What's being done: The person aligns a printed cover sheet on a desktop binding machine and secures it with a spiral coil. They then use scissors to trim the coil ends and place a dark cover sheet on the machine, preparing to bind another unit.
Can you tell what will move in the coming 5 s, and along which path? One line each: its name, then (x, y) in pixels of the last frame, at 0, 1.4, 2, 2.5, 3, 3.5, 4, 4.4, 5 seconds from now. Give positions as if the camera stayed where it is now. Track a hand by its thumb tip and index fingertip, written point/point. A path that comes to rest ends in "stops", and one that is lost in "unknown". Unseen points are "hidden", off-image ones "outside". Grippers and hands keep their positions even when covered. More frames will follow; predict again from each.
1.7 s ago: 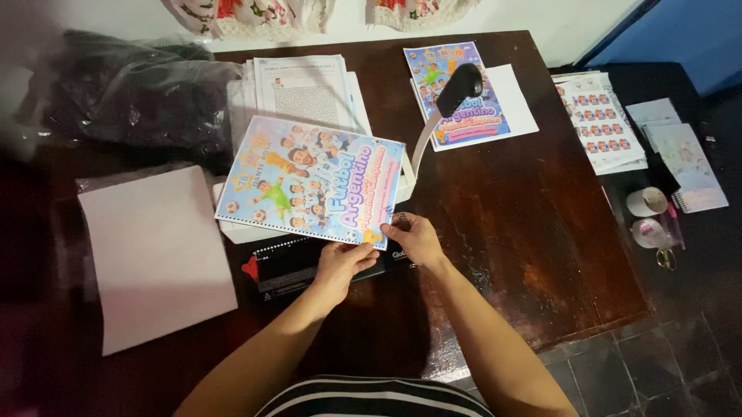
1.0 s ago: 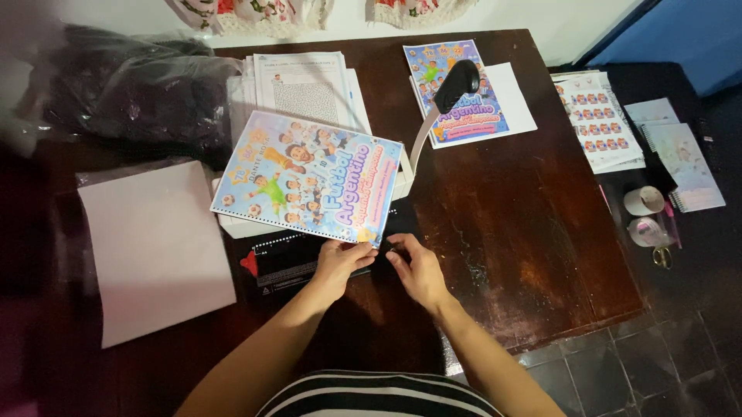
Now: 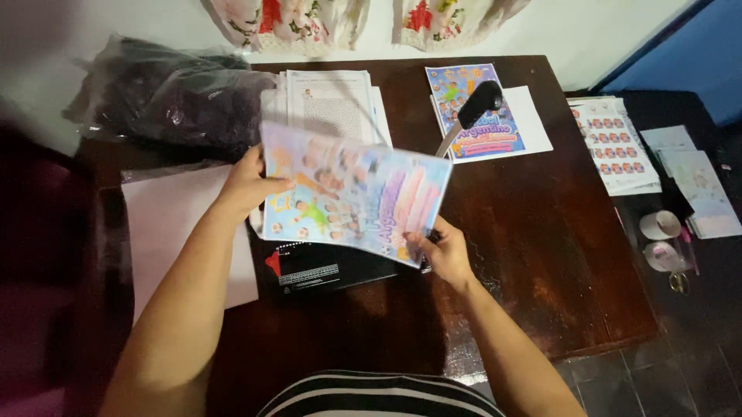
colorful Futbol Argentino punched booklet: (351, 195) (342, 190) (319, 187) (324, 188) stops
left hand: (290, 186)/(278, 155) (280, 212)/(272, 193) (333, 250)/(329, 248) (384, 248)/(382, 243) (384, 249)/(383, 244) stops
right hand: (411, 237)/(410, 226) (405, 235)/(407, 231) (380, 223)/(381, 219) (384, 224)/(390, 220) (408, 264)/(406, 253) (405, 264)/(406, 255) (401, 257)/(402, 252) (400, 257)/(401, 249) (394, 263)/(399, 255)

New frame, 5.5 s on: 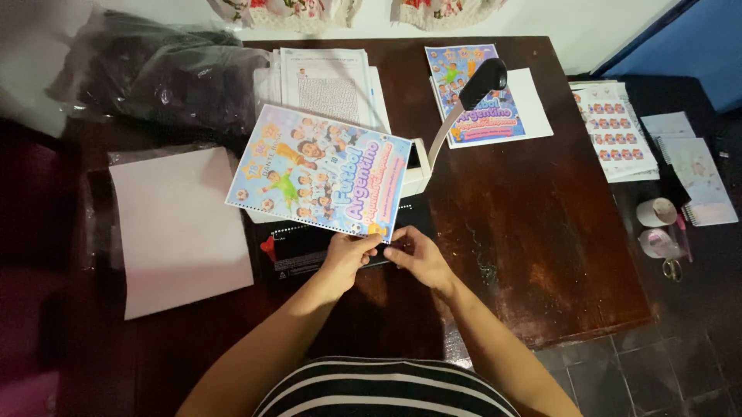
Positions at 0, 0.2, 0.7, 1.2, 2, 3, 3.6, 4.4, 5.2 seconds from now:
left hand: (379, 237)/(376, 233) (378, 237)/(376, 233) (385, 251)/(382, 242) (385, 251)/(385, 244) (375, 234)/(374, 242) (383, 237)/(380, 236) (373, 242)/(376, 237) (370, 235)/(372, 234) (368, 236)/(368, 238)
right hand: (391, 243)/(391, 249) (393, 243)/(392, 253) (388, 241)/(393, 252) (393, 244)/(391, 250) (396, 240)/(398, 248) (404, 246)/(404, 245) stops

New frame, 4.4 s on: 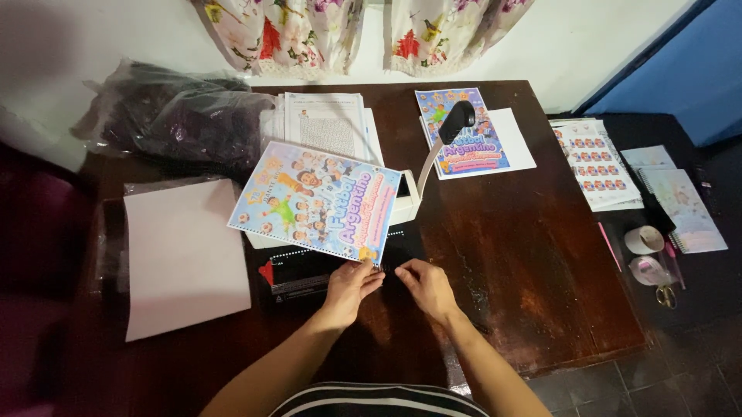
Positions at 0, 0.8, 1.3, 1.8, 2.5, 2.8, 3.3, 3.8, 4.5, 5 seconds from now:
left hand: (368, 262)/(370, 262) (366, 263)/(366, 266) (355, 257)/(354, 261) (359, 261)/(356, 257) (356, 259)/(357, 264) (356, 261)/(356, 267) (358, 263)/(356, 261) (349, 257)/(349, 260) (348, 257)/(346, 256) (354, 260)/(354, 263)

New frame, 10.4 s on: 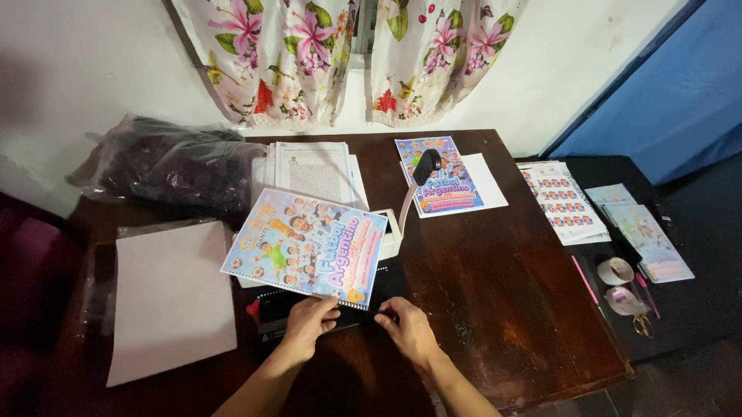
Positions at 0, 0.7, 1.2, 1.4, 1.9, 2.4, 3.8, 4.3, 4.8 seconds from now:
black spiral binding coil: (378, 310) (377, 309) (382, 305) (382, 303) (384, 296) (383, 299) (377, 300) stops
right hand: (377, 318)/(384, 308) (380, 314)/(383, 304) (385, 307)/(389, 298) (389, 308)/(393, 301) (392, 300)/(394, 297) (389, 301)/(392, 291) (383, 300)/(385, 314) (385, 293)/(386, 307) (381, 299)/(385, 304)

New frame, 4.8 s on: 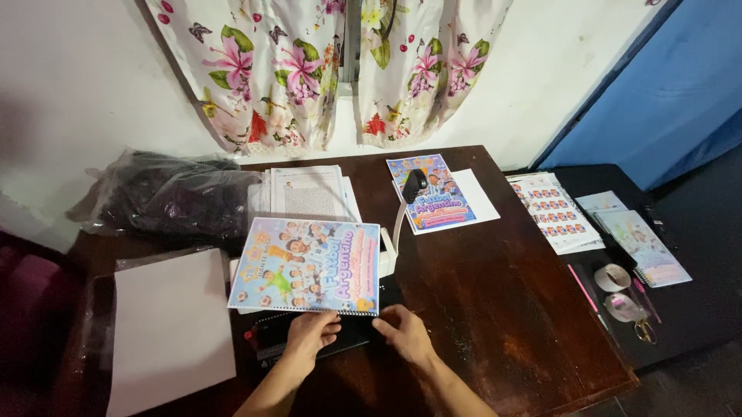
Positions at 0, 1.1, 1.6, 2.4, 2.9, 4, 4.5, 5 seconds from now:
left hand: (331, 312)/(332, 314) (331, 309)/(328, 312) (328, 312)/(328, 313) (328, 313)/(329, 314) (321, 302)/(320, 313) (322, 305)/(323, 312) (318, 302)/(317, 314) (315, 308)/(315, 307)

